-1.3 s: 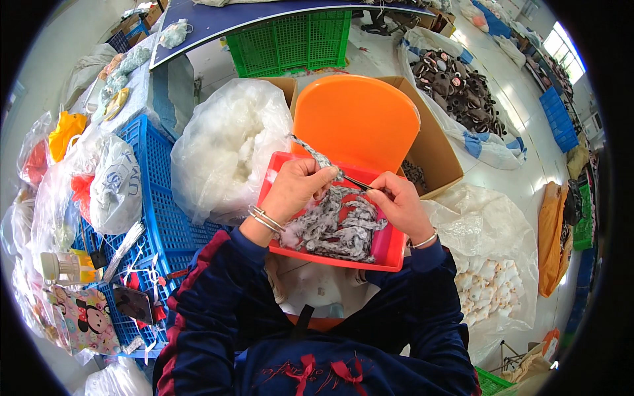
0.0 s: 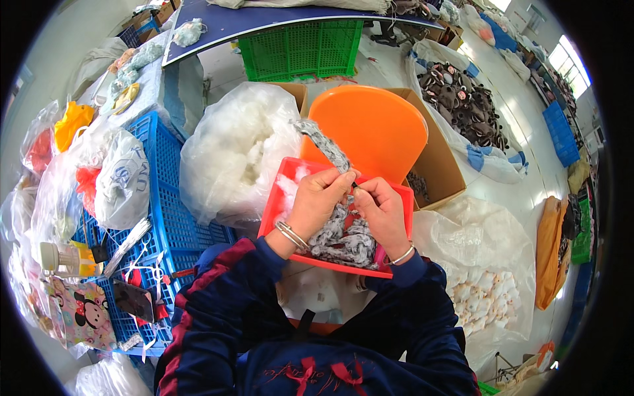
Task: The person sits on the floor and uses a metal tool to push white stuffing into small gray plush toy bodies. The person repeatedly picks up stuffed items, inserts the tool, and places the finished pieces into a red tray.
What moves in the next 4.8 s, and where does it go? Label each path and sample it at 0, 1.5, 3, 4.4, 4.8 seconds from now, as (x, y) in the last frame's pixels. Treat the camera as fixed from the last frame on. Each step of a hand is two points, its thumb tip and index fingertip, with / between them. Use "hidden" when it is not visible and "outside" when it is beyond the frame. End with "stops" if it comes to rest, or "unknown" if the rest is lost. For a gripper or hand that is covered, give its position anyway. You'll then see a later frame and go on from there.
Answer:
metal tweezers: (355, 185) (372, 174) (382, 172) (363, 191) (366, 189)
gray striped plush tail: (326, 146) (316, 164) (334, 157) (323, 149) (327, 158)
small white stuffing tuft: hidden (342, 194) (359, 184) (348, 187) (349, 187)
left hand: (349, 175)/(354, 183) (320, 181)/(319, 190) (341, 177)/(345, 186) (337, 170)/(335, 188) (338, 160)/(339, 173)
right hand: (357, 193)/(357, 196) (366, 186)/(370, 185) (367, 190)/(366, 187) (363, 199)/(368, 199) (364, 195)/(366, 193)

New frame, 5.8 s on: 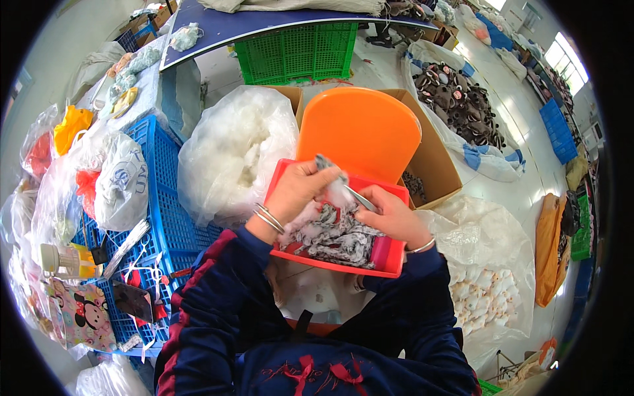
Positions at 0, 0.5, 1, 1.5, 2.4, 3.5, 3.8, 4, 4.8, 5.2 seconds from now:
metal tweezers: (361, 199) (373, 175) (421, 156) (422, 158) (476, 161) (375, 184) (377, 190) (374, 185) (360, 196) (360, 197)
gray striped plush tail: (328, 167) (358, 195) (381, 188) (378, 189) (446, 156) hidden hidden hidden hidden hidden
gray striped plush tail: hidden hidden hidden hidden hidden (338, 189) (336, 187) (332, 179) (315, 165) (320, 167)
left hand: (335, 167)/(338, 182) (361, 201)/(363, 215) (359, 202)/(366, 217) (358, 208)/(354, 225) (344, 212)/(336, 219) (347, 191)/(341, 208) (337, 182)/(342, 187) (356, 201)/(349, 211) (335, 187)/(335, 193) (337, 188)/(331, 198)
right hand: (358, 213)/(359, 209) (361, 193)/(358, 196) (400, 166)/(397, 167) (403, 170)/(401, 172) (466, 154)/(463, 153) (369, 200)/(368, 203) (366, 209)/(360, 208) (363, 207)/(360, 207) (374, 204)/(377, 206) (374, 206)/(377, 207)

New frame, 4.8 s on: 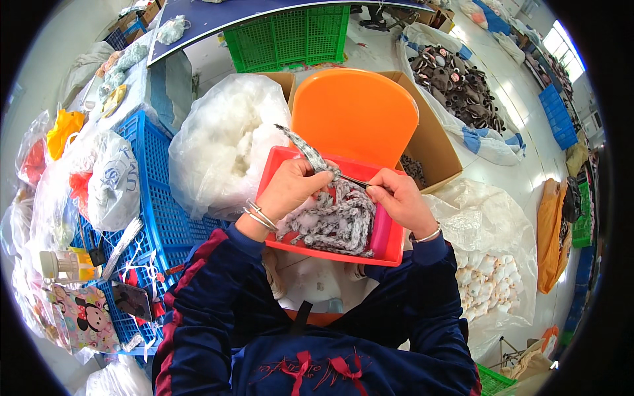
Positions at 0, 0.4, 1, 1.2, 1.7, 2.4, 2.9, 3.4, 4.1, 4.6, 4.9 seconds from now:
metal tweezers: (357, 182) (356, 183) (354, 185) (351, 186) (342, 177) (340, 169) (346, 175) (345, 175) (339, 170) (368, 156) (358, 167)
gray striped plush tail: (308, 151) (313, 153) (318, 158) (318, 159) (309, 147) (314, 139) (304, 145) (306, 146) (308, 147) (299, 187) (328, 182)
large white stuffing clump: (288, 180) (288, 180) (288, 180) (288, 180) (288, 180) (288, 180) (288, 180) (288, 180) (288, 180) (299, 198) (328, 208)
left hand: (330, 174)/(330, 180) (332, 174)/(325, 185) (333, 174)/(324, 186) (333, 177)/(327, 190) (327, 163)/(331, 172) (320, 154)/(324, 166) (340, 170)/(333, 187) (341, 167)/(335, 185) (332, 158)/(329, 176) (300, 199)/(291, 196) (326, 201)/(312, 198)
right hand: (371, 190)/(374, 192) (371, 193)/(374, 193) (370, 194)/(374, 194) (365, 195)/(368, 196) (348, 186)/(351, 189) (349, 180)/(350, 182) (345, 181)/(346, 185) (344, 181)/(346, 184) (346, 178)/(347, 181) (356, 170)/(365, 176) (345, 192)/(350, 169)

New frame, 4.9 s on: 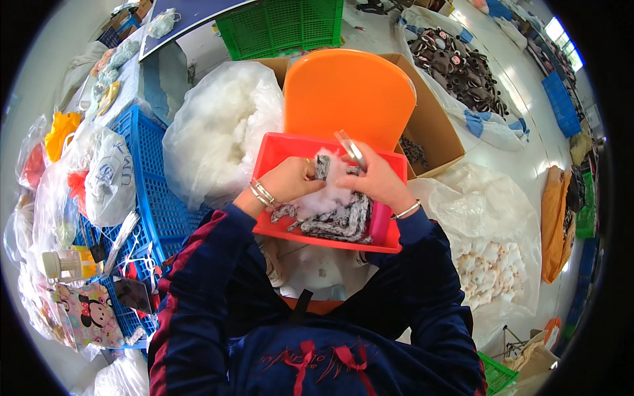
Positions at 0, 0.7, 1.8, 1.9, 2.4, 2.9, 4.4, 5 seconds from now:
metal tweezers: (352, 149) (383, 137) (355, 154) (354, 152) (351, 147) (347, 154) (344, 151) (339, 155)
gray striped plush tail: (322, 166) (306, 195) (294, 132) (290, 129) (295, 131) (274, 117) (278, 120) (302, 132)
small white stuffing tuft: hidden (350, 153) (329, 148) (327, 144) (322, 140) (319, 142) (318, 146) (331, 155)
large white stuffing clump: (323, 193) (318, 207) (304, 208) stops
left hand: (321, 185)/(306, 183) (305, 205)/(295, 198) (310, 154)/(312, 162) (309, 151)/(310, 161) (309, 149)/(292, 162) (296, 128)/(305, 136) (301, 125)/(300, 140) (323, 138)/(323, 157)
right hand: (339, 176)/(344, 152) (363, 155)/(361, 153) (356, 165)/(355, 162) (359, 164)/(357, 160) (364, 159)/(369, 152) (357, 162)/(363, 161) (354, 165)/(362, 159) (347, 164)/(353, 164)

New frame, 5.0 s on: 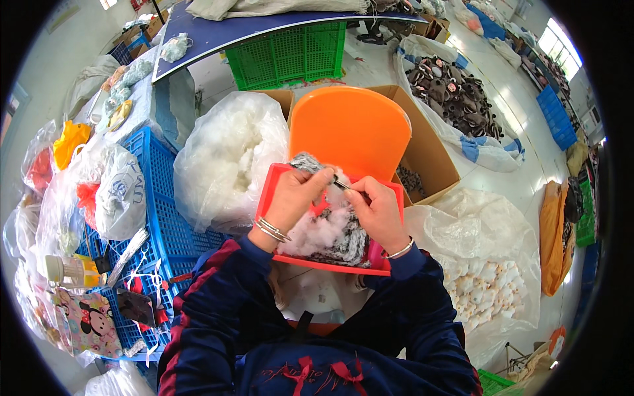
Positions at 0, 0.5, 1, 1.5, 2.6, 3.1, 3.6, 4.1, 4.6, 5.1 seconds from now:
metal tweezers: (342, 185) (346, 189) (341, 185) (341, 185) (338, 181) (340, 185) (366, 172) (359, 172) (414, 149) (435, 153)
gray striped plush tail: (308, 163) (324, 171) (312, 167) (298, 155) (290, 157) (290, 157) (346, 185) (343, 198) (370, 183) (392, 178)
small white stuffing tuft: (334, 185) (334, 192) (333, 185) (320, 174) (317, 173) (317, 173) hidden hidden hidden hidden
large white stuffing clump: (314, 232) (314, 232) (314, 232) (314, 232) (314, 232) (314, 232) (314, 232) (314, 232) (314, 232) (305, 220)
left hand: (327, 170)/(326, 187) (327, 170)/(329, 178) (322, 168)/(324, 178) (299, 150)/(301, 161) (305, 156)/(307, 163) (307, 156)/(313, 170) (349, 199)/(352, 215) (346, 198)/(349, 215) (343, 217)/(342, 226) (351, 230)/(346, 234)
right hand: (349, 193)/(354, 193) (348, 195)/(352, 195) (345, 194)/(351, 193) (351, 196)/(357, 192) (349, 194)/(356, 192) (356, 198)/(358, 195) (350, 187)/(344, 191) (344, 184)/(335, 189) (392, 158)/(385, 162) (416, 150)/(409, 154)

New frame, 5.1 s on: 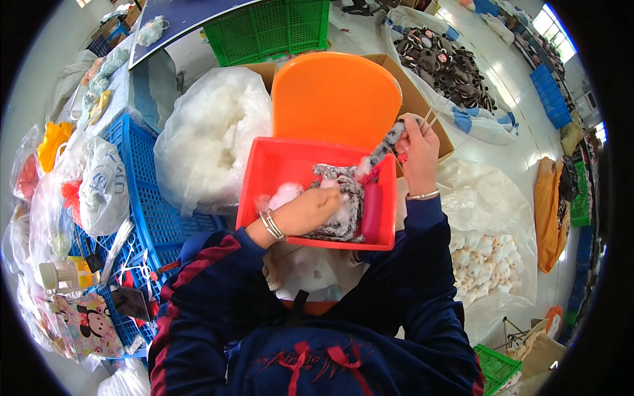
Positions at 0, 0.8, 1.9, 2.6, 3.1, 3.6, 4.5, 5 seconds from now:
metal tweezers: (428, 121) (421, 119) (405, 117) (360, 151) (339, 168) (347, 149) (352, 127) (331, 157)
gray striped plush tail: (382, 148) (379, 151) (365, 154) hidden hidden hidden hidden hidden
gray striped plush tail: hidden hidden hidden hidden (341, 179) (338, 164) (337, 143) (290, 120)
left hand: (341, 204)/(336, 209) (340, 205)/(333, 201) (351, 171)/(359, 189) (315, 162)/(314, 157) (304, 164)/(304, 161) (331, 192)/(333, 181) (336, 178)/(335, 184) (301, 142)/(303, 150)
right hand: (407, 118)/(400, 122) (399, 123)/(392, 127) (382, 127)/(375, 131) (417, 126)/(419, 130) (347, 180)/(351, 175) (341, 175)/(342, 174) (356, 139)/(352, 148) (349, 168)/(349, 166)

